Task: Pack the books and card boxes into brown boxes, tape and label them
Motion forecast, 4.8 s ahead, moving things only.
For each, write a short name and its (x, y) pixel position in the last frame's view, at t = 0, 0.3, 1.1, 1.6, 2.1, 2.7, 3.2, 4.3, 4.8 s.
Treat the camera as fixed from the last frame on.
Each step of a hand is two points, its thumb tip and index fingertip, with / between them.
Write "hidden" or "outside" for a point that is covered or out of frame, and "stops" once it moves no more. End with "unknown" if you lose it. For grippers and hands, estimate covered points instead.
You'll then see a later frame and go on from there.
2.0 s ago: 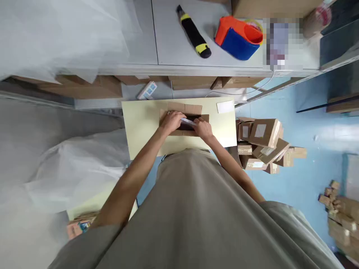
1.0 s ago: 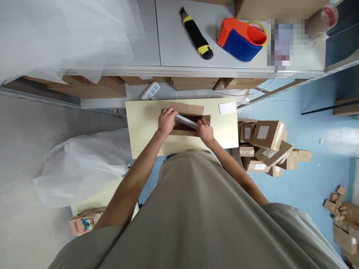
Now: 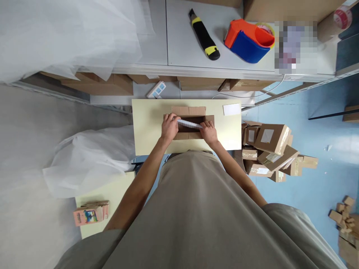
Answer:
book in translucent foam sleeve: (190, 124) (189, 124) (190, 122) (174, 118) (139, 121) (141, 121) (146, 123) stops
open brown cardboard box: (190, 123) (190, 123) (190, 126) (190, 126) (190, 126) (190, 126) (190, 126) (145, 180) (98, 262)
left hand: (176, 122)/(182, 120) (176, 122)/(182, 120) (172, 120)/(177, 117) (153, 124)/(153, 116) (128, 132)/(125, 129) (141, 136)/(137, 130) (173, 137)/(172, 127) (154, 190)/(148, 187) (126, 254)/(121, 254)
right hand: (201, 128)/(199, 126) (201, 128)/(200, 126) (204, 125)/(204, 121) (187, 103)/(191, 88) (131, 106)/(126, 99) (136, 108)/(131, 102) (214, 129)/(215, 127) (171, 168)/(171, 166) (124, 229)/(120, 226)

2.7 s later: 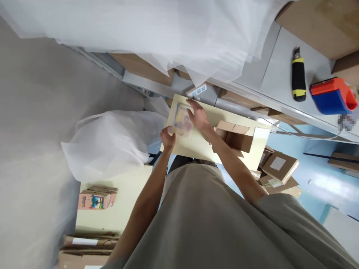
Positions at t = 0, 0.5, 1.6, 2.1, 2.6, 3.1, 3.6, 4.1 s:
open brown cardboard box: (232, 139) (232, 139) (182, 185) (108, 257) (69, 257) (72, 246) stops
stack of flattened cardboard boxes: (87, 254) (87, 254) (87, 254) (87, 254) (87, 254) (87, 254) (97, 258) outside
left hand: (174, 133)/(171, 126) (203, 143)/(206, 133) (178, 193)/(172, 188) (130, 249)/(124, 248) (98, 250)/(93, 252) (101, 239)/(96, 239) outside outside
right hand: (188, 109)/(184, 101) (248, 149)/(247, 146) (203, 176)/(202, 173) (139, 225)/(134, 221) (106, 225)/(105, 222) (106, 219)/(106, 214) (113, 254)/(114, 251) (108, 268)/(111, 267)

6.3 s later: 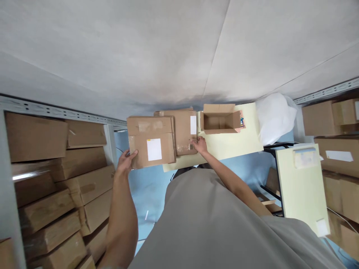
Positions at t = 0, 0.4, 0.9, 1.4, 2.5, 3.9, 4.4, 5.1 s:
stack of flattened cardboard boxes: (151, 141) (133, 141) (170, 130) (172, 125) stops
narrow brown box with white labels: (185, 132) (176, 133) (235, 130) (296, 185) outside outside (356, 220) outside
left hand: (139, 149)/(134, 149) (123, 153)/(121, 153) (157, 140)/(154, 139) (223, 150)/(215, 131) (353, 197)/(345, 188) (348, 194)/(330, 187) (337, 193)/(319, 187) (348, 198)/(334, 191)
right hand: (192, 140)/(196, 138) (189, 139)/(193, 139) (251, 153)/(255, 154) (297, 203)/(296, 200) (358, 242)/(347, 237) (346, 230)/(336, 219) (352, 235)/(341, 224) unknown

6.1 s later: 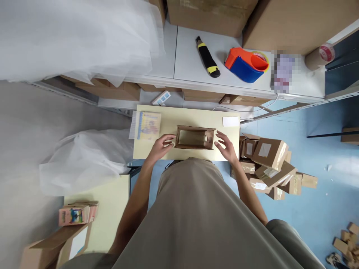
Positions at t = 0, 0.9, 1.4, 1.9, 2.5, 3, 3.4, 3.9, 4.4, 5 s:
orange and blue tape dispenser: (247, 65) (247, 65) (247, 65) (247, 65) (247, 65) (247, 65) (247, 65) (246, 65) (220, 108) (192, 136)
left hand: (174, 144)/(176, 137) (184, 139)/(182, 133) (184, 136)/(181, 133) (184, 136)/(180, 132) (184, 136)/(180, 133) (186, 136)/(180, 134) (185, 130)/(186, 128) (228, 89)/(233, 87) (212, 125)/(210, 123) (180, 143)/(178, 135)
right hand: (214, 143)/(214, 133) (210, 139)/(211, 130) (213, 138)/(210, 135) (212, 136)/(210, 134) (210, 137)/(211, 135) (213, 136)/(212, 135) (215, 135)/(213, 131) (242, 75)/(248, 62) (218, 119)/(222, 115) (189, 145)/(196, 134)

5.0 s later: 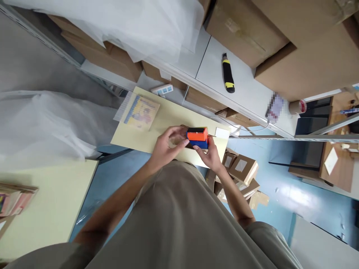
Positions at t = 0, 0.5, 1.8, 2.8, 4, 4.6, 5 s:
narrow brown box with white labels: (182, 137) (182, 137) (190, 138) (188, 141) (193, 143) (190, 143) (194, 146)
orange and blue tape dispenser: (197, 137) (186, 142) (186, 137) (183, 142) (207, 145) (206, 147) (221, 155)
left hand: (190, 140)/(187, 132) (169, 138)/(173, 134) (177, 133)/(176, 137) (185, 148)/(187, 123) (184, 144)/(181, 131) (184, 138)/(183, 139) (185, 139)/(184, 138)
right hand: (193, 145)/(199, 136) (182, 154)/(189, 142) (180, 138)/(198, 144) (176, 143)/(194, 147) (201, 147)/(211, 144) (202, 148)/(207, 147) (220, 156)/(225, 160)

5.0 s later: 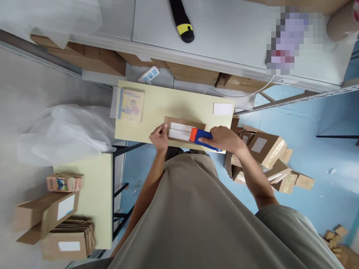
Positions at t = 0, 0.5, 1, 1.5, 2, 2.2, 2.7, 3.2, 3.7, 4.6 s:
narrow brown box with white labels: (184, 131) (179, 131) (179, 131) (179, 131) (174, 136) (174, 136) (179, 132) (179, 131) (171, 113) (169, 118)
orange and blue tape dispenser: (203, 137) (218, 137) (210, 136) (220, 126) (230, 22) (228, 26) (231, 24) stops
left hand: (165, 124)/(166, 124) (161, 123)/(162, 124) (161, 124)/(162, 124) (161, 115)/(159, 110) (218, 61)/(224, 39) (201, 74)/(207, 58) (170, 127)/(166, 125) (167, 126)/(164, 124) (152, 124)/(155, 121) (159, 114)/(159, 111)
right hand: (200, 140)/(212, 143) (215, 138)/(224, 139) (207, 138)/(213, 139) (215, 129)/(224, 130) (224, 43)/(232, 21) (226, 41)/(233, 15) (192, 130)/(205, 125) (196, 131)/(204, 126) (193, 131)/(197, 127) (193, 121)/(192, 118)

